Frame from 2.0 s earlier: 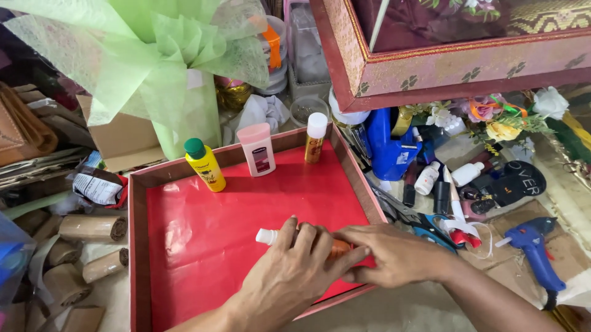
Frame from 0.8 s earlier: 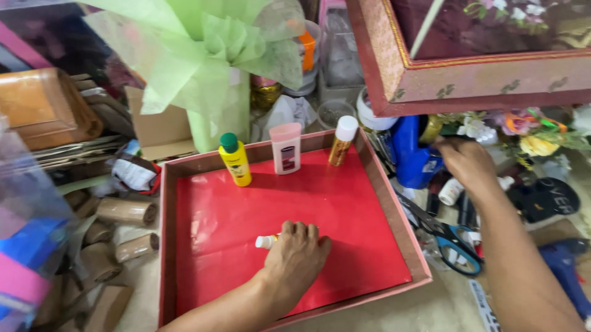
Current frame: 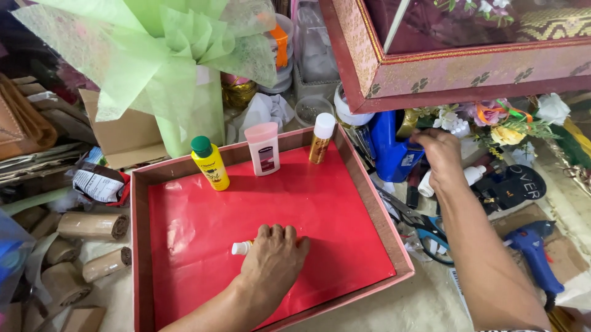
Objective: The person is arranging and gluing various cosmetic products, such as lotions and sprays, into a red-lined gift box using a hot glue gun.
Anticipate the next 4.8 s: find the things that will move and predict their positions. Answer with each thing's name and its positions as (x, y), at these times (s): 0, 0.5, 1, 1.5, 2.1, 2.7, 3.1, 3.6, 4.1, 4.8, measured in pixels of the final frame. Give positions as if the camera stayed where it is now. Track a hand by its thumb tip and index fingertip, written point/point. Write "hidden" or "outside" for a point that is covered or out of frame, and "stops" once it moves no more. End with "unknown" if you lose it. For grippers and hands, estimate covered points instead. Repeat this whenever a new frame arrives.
orange spray bottle: (270, 247) (269, 246) (270, 248) (270, 248) (270, 246) (273, 232) (291, 226) (304, 226) (302, 226) (301, 232)
piece of clear tape: hidden (417, 147) (413, 156) (409, 155) (410, 156) (406, 172) (360, 234) (335, 238) (331, 234) (327, 230)
left hand: (288, 251)/(291, 247) (288, 251)/(293, 245) (287, 252)/(293, 244) (288, 251)/(295, 242) (287, 250)/(293, 243) (288, 234)/(306, 224) (303, 229)/(322, 206) (311, 242)/(325, 216) (344, 276)/(324, 213) (336, 247)/(323, 222)
right hand: (413, 138)/(412, 137) (419, 146)/(418, 155) (413, 156)/(413, 163) (407, 156)/(408, 168) (409, 157)/(411, 171) (407, 174)/(408, 182) (368, 227)/(358, 234) (357, 237)/(338, 237) (354, 239)/(339, 237) (347, 243)/(334, 235)

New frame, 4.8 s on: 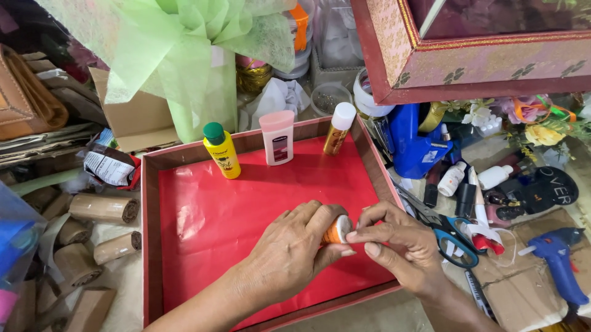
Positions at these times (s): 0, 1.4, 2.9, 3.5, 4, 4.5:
orange spray bottle: (316, 231) (312, 235) (320, 240) (304, 228) (296, 220) (310, 230)
left hand: (353, 249)/(339, 221) (357, 254)/(346, 213) (356, 254)/(341, 229) (340, 229)/(331, 214) (327, 219)/(320, 205) (347, 247)/(334, 214)
right hand: (366, 246)/(351, 236) (389, 207)/(382, 193) (349, 292)/(352, 220) (404, 293)/(512, 313) (445, 320)/(428, 275) (331, 258)/(339, 199)

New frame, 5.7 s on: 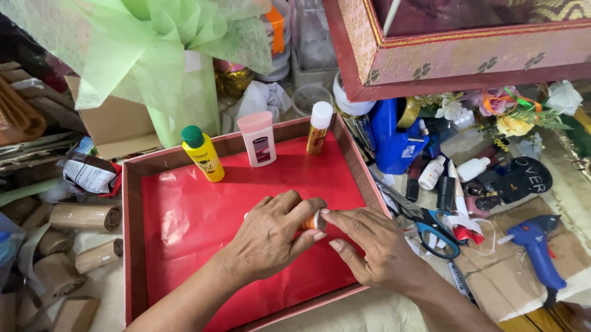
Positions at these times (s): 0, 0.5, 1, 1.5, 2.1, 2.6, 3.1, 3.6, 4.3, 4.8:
orange spray bottle: (292, 219) (296, 214) (303, 213) (305, 210) (302, 207) (301, 209) (295, 207) stops
blue hot glue gun: (534, 242) (534, 242) (534, 242) (535, 234) (541, 234) (531, 230) (401, 241) (369, 224) (371, 229) (364, 233)
left hand: (323, 232)/(321, 206) (319, 229)/(318, 203) (310, 227)/(318, 195) (313, 223)/(322, 190) (306, 223)/(319, 187) (314, 220)/(318, 197) (306, 217)/(317, 190) (305, 218)/(309, 199) stops
right hand: (333, 239)/(325, 213) (396, 208)/(388, 185) (506, 219)/(512, 205) (527, 255)/(562, 240) (531, 255)/(572, 249) (513, 241)/(524, 258) (410, 251)/(408, 251) (394, 238)/(395, 231) (397, 244)/(408, 249) (394, 248)/(394, 237)

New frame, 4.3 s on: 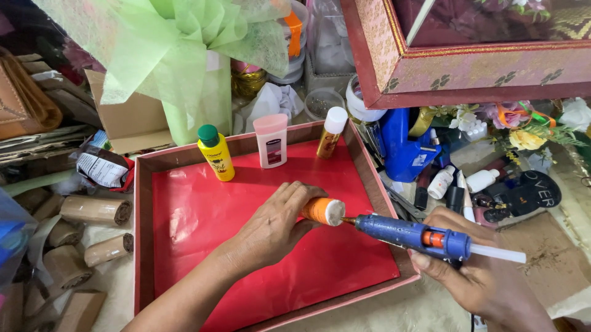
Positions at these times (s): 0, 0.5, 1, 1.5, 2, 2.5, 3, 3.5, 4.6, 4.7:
orange spray bottle: (307, 209) (308, 210) (307, 209) (308, 211) (308, 210) (307, 209) (305, 206) (310, 208) (333, 230) (345, 238)
blue hot glue gun: (414, 237) (409, 240) (415, 230) (414, 228) (410, 227) (418, 227) (411, 241) (553, 245) (552, 259) (552, 259)
left hand: (320, 220)/(324, 202) (322, 221)/(326, 204) (321, 220)/(324, 202) (323, 221)/(326, 205) (320, 220)/(325, 202) (321, 220)/(324, 202) (320, 218)/(323, 199) (322, 219)/(324, 199) (342, 236)/(354, 227) (350, 246)/(366, 236)
right hand: (413, 252)/(423, 257) (411, 255)/(409, 245) (412, 247)/(414, 243) (411, 245)/(416, 243) (406, 245)/(408, 227) (415, 245)/(417, 236) (408, 258)/(414, 254) (542, 266)/(563, 253) (337, 188)/(312, 170) (324, 194)/(292, 182)

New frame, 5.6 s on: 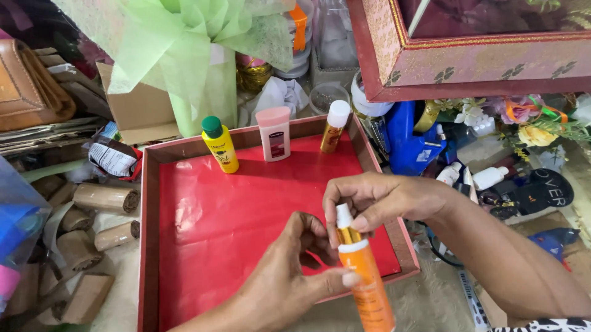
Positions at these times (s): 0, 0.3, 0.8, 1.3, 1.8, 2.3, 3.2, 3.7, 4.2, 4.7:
orange spray bottle: (364, 275) (347, 291) (74, 308) (169, 156) (169, 158) (169, 158) (173, 162) stops
left hand: (354, 274)/(324, 242) (353, 303)/(338, 255) (61, 264)/(87, 265) (164, 145)/(145, 131) (166, 145)/(160, 134) (164, 145)/(162, 141) (171, 156)/(160, 163) (171, 156)/(164, 155) stops
right hand: (354, 225)/(334, 222) (351, 252)/(332, 245) (342, 235)/(319, 235) (333, 219)/(317, 222) (332, 236)/(318, 232) (322, 271)/(313, 257) (320, 261)/(312, 251) stops

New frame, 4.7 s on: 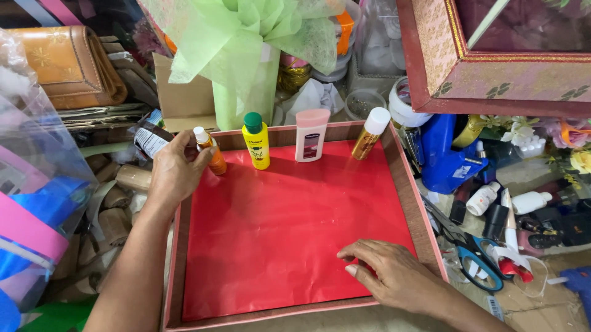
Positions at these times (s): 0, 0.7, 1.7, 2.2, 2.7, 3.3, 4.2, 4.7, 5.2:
orange spray bottle: (211, 154) (212, 156) (213, 155) (214, 156) (213, 155) (211, 154) (226, 154) stops
blue perfume bottle: (486, 166) (486, 166) (486, 166) (486, 166) (486, 166) (486, 166) (510, 162) (408, 265) (314, 194)
left hand: (213, 149)/(205, 148) (213, 154)/(205, 150) (215, 153)/(196, 159) (216, 154)/(197, 159) (220, 157)/(204, 140) (218, 162)/(194, 137) (218, 194)/(197, 153) (365, 288)/(370, 230) (320, 212)/(314, 189)
right hand: (347, 269)/(339, 257) (346, 270)/(340, 260) (349, 267)/(343, 259) (349, 268)/(343, 260) (365, 266)/(357, 254) (560, 207)/(557, 199) (496, 171)/(514, 172) (404, 276)/(417, 266) (526, 194)/(518, 182)

